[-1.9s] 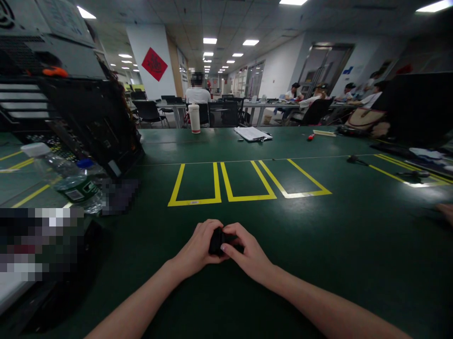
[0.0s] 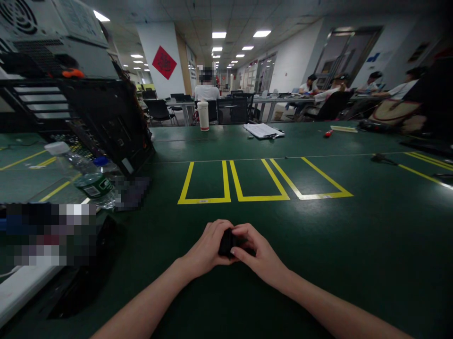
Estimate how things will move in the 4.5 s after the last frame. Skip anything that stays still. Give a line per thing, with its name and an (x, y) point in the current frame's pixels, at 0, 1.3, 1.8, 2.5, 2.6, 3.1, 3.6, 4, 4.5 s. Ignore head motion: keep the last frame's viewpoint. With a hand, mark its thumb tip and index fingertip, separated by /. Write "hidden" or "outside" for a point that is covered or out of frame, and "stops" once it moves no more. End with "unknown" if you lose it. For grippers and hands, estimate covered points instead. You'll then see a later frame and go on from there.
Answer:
right hand: (235, 250)/(232, 236) (235, 248)/(233, 233) (236, 249)/(233, 237) (236, 247)/(233, 235) (236, 248)/(231, 235) (237, 248)/(233, 236) (237, 252)/(234, 246) (236, 252)/(232, 237) (236, 250)/(232, 233)

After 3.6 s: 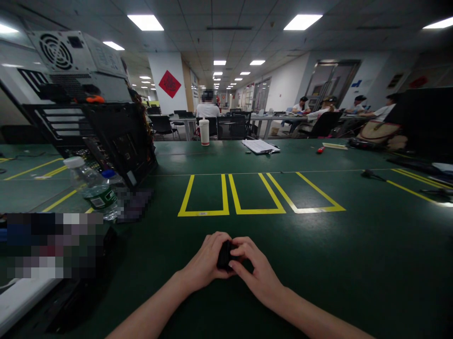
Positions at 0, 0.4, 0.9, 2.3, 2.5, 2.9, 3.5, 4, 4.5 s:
black computer mouse: (225, 255) (225, 254) (225, 255) (215, 242) (223, 250) (226, 257) stops
left hand: (232, 273)/(237, 243) (231, 272)/(235, 241) (232, 272)/(236, 243) (224, 255)/(219, 228) (230, 267)/(229, 238) (232, 275)/(235, 244) stops
right hand: (235, 263)/(232, 257) (233, 263)/(230, 248) (234, 262)/(230, 244) (239, 249)/(237, 233) (232, 256)/(228, 241) (230, 262)/(228, 249) (231, 261)/(229, 250) (232, 257)/(229, 250) (230, 266)/(229, 252)

